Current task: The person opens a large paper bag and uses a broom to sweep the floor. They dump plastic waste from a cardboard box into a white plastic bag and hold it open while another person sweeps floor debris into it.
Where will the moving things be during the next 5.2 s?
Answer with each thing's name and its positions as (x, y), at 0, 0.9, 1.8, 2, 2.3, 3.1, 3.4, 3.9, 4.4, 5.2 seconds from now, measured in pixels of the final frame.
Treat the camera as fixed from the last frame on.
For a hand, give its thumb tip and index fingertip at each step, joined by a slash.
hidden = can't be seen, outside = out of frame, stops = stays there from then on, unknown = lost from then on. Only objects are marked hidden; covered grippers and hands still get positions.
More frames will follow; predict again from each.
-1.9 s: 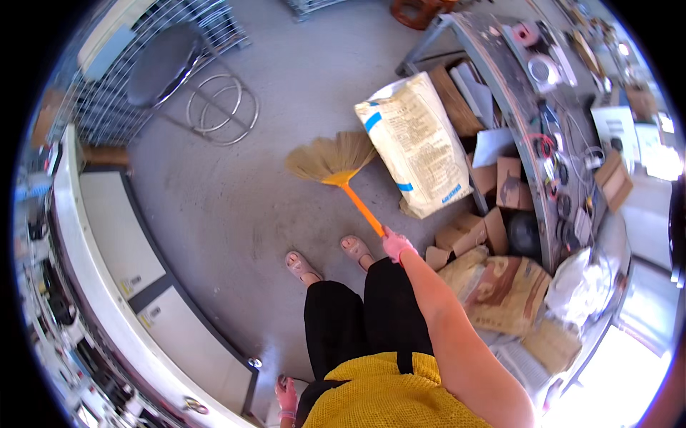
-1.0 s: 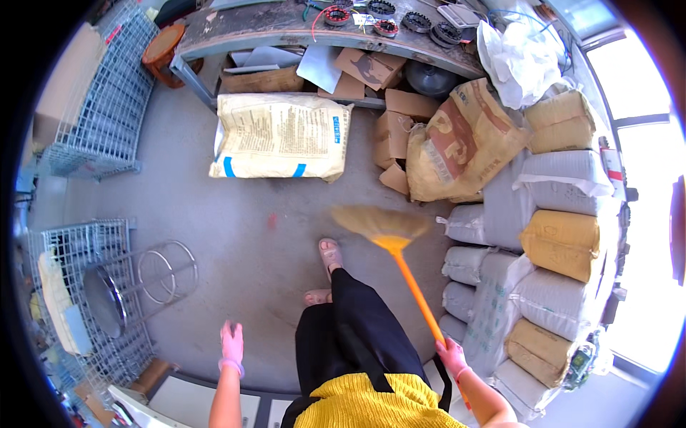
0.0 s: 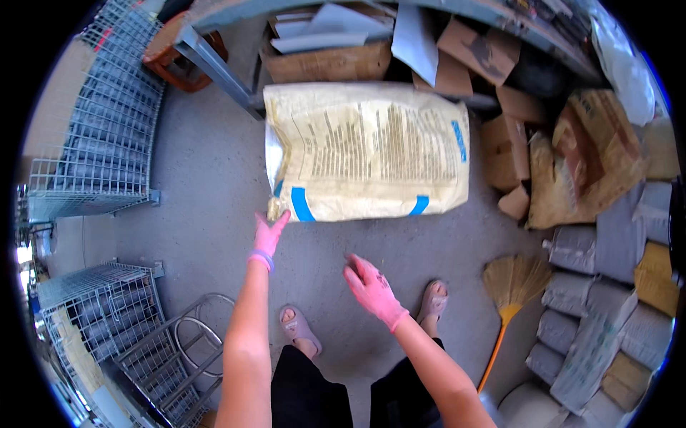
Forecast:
large cream paper bag with blue stripes: (368, 153) (419, 195) (406, 192) (398, 193) (397, 194) (412, 201) (414, 203) (415, 213) (407, 232) (404, 231)
small bunch of red scraps and debris: (364, 275) (364, 275) (364, 275) (364, 275) (362, 274) (358, 307) (371, 264) hidden hidden hidden
left hand: (285, 213)/(268, 208) (375, 271)/(386, 244) (381, 214)/(379, 197) (366, 211)/(362, 190) (382, 200)/(379, 189) (391, 224)/(399, 218) (407, 227)/(412, 222) (419, 232)/(427, 230) (428, 251)/(431, 242) (413, 242)/(414, 233)
right hand: (349, 272)/(351, 256) (406, 233)/(402, 221) (380, 260)/(386, 253) (357, 276)/(365, 260) (362, 274)/(362, 267) (356, 300)/(357, 297) (376, 243)/(377, 236) (384, 247)/(389, 240) (379, 259)/(379, 251) (372, 275)/(372, 271)

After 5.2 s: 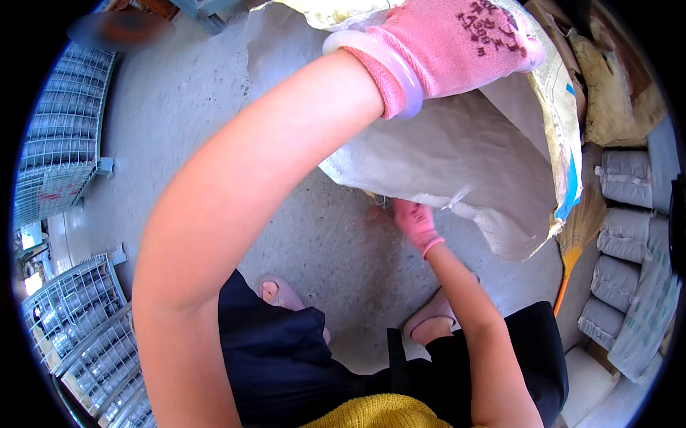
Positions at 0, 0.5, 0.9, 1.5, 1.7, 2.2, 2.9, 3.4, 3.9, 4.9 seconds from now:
large cream paper bag with blue stripes: (445, 118) (444, 118) (438, 121) (451, 120) (457, 111) (444, 116) (444, 121) (434, 124) (443, 124) (457, 113)
left hand: (505, 57)/(498, 45) (517, 69)/(521, 54) (500, 64)/(503, 53) (486, 68)/(499, 61) (487, 79)/(491, 72) (487, 73)/(495, 69) (483, 75)/(476, 69) (479, 75)/(469, 70) (466, 75)/(473, 68) (506, 80)/(505, 71)
right hand: (396, 209)/(395, 203) (385, 204)/(386, 196) (376, 220)/(377, 200) (376, 210)/(380, 206) (346, 226)/(345, 228) (386, 149)/(378, 134) (379, 200)/(376, 191) (385, 216)/(383, 208) (375, 222)/(372, 208) (416, 143)/(410, 129)

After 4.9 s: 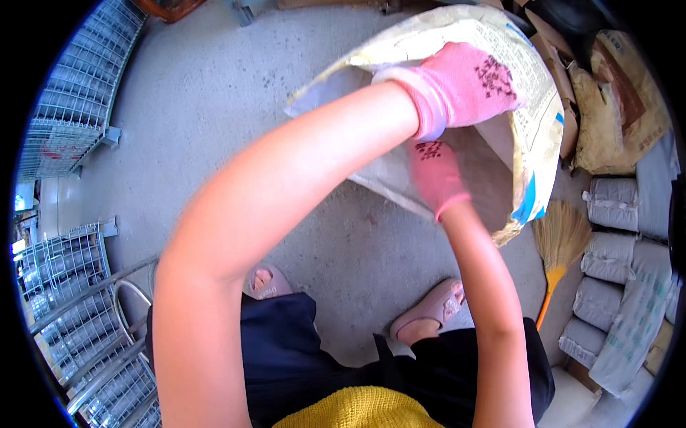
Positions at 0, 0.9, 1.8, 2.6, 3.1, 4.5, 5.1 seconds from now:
large cream paper bag with blue stripes: (461, 123) (450, 138) (453, 136) (566, 66) hidden (625, 99) (553, 70)
left hand: (504, 99)/(504, 93) (491, 81)/(490, 77) (483, 93)/(486, 84) (524, 26)/(533, 27) unknown
right hand: (419, 150)/(415, 138) (382, 181)/(381, 173) (372, 226)/(367, 217) (433, 173)/(436, 158) unknown

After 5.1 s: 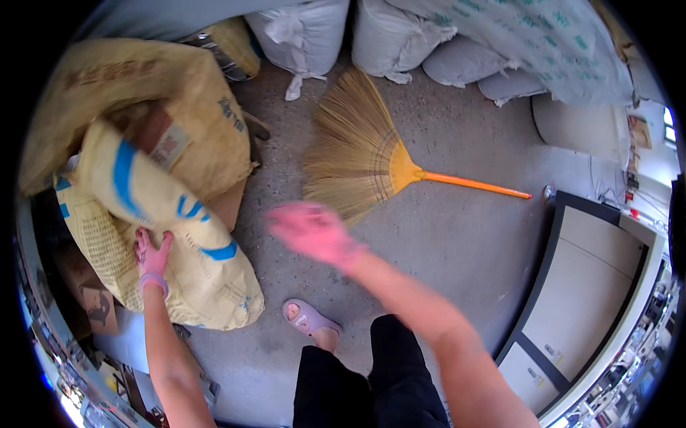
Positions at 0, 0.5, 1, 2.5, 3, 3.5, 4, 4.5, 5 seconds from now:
straw broom with orange handle: (409, 171) (409, 179) (402, 195) outside outside outside outside (121, 427) (102, 406)
large cream paper bag with blue stripes: (161, 241) (168, 266) (136, 258) (136, 258) (136, 258) (136, 258) (136, 258) (136, 258) hidden
left hand: (167, 235)/(144, 224) (160, 248)/(150, 240) (186, 326)/(169, 317) outside outside outside outside outside outside
right hand: (282, 225)/(283, 206) (439, 192)/(443, 180) (433, 220)/(437, 212) outside outside outside outside outside outside/(111, 423)

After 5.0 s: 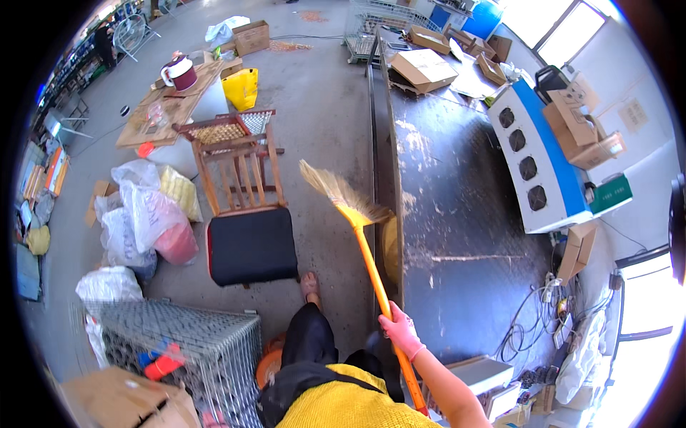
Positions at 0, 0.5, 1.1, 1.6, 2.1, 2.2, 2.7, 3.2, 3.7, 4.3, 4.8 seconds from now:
straw broom with orange handle: (357, 224) (380, 179) (401, 201) (398, 215) (386, 174) (386, 174) (386, 174) (386, 174) hidden hidden hidden
left hand: (214, 405)/(207, 405) (190, 296)/(183, 303) (275, 237)/(262, 236) (283, 240)/(276, 241) (257, 259)/(259, 271) (252, 264)/(256, 277) (278, 128)/(273, 136) (251, 81)/(245, 87) (255, 51)/(251, 57) (243, 30)/(238, 36) (262, 25)/(260, 30)
right hand: (381, 318)/(388, 303) (362, 236)/(375, 230) (370, 235)/(383, 234) (383, 204)/(388, 207) (403, 176)/(402, 184) (388, 167)/(383, 172) (367, 101)/(365, 108) (380, 68)/(381, 75) (367, 39)/(366, 42) (321, 16)/(320, 19) (267, 29)/(273, 32)

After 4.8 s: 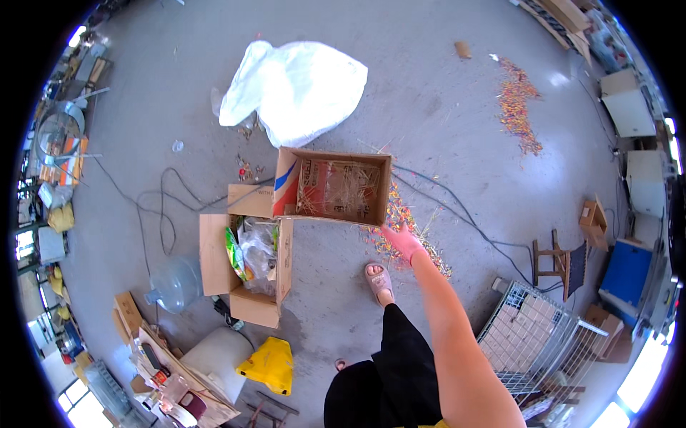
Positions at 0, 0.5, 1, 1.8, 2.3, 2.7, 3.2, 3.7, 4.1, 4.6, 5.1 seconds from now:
open brown cardboard box with red and blue stripe: (333, 187) (350, 193) (350, 215) outside outside outside outside outside outside hidden hidden
large white plastic bag: (297, 89) (297, 89) (297, 89) (297, 89) (297, 89) (297, 89) (280, 76) (340, 113) (336, 108) (326, 94) (295, 68)
left hand: (303, 423)/(298, 418) (329, 410)/(317, 400) (387, 276)/(390, 269) (301, 85)/(296, 58) (218, 107)/(195, 114) (231, 103)/(220, 109) (288, 68)/(295, 67) (409, 152)/(411, 149) (323, 86)/(296, 105) (280, 92)/(281, 101) (241, 99)/(243, 105)
right hand: (385, 236)/(401, 229) (405, 226)/(411, 234) (466, 250)/(473, 262) outside outside outside outside unknown

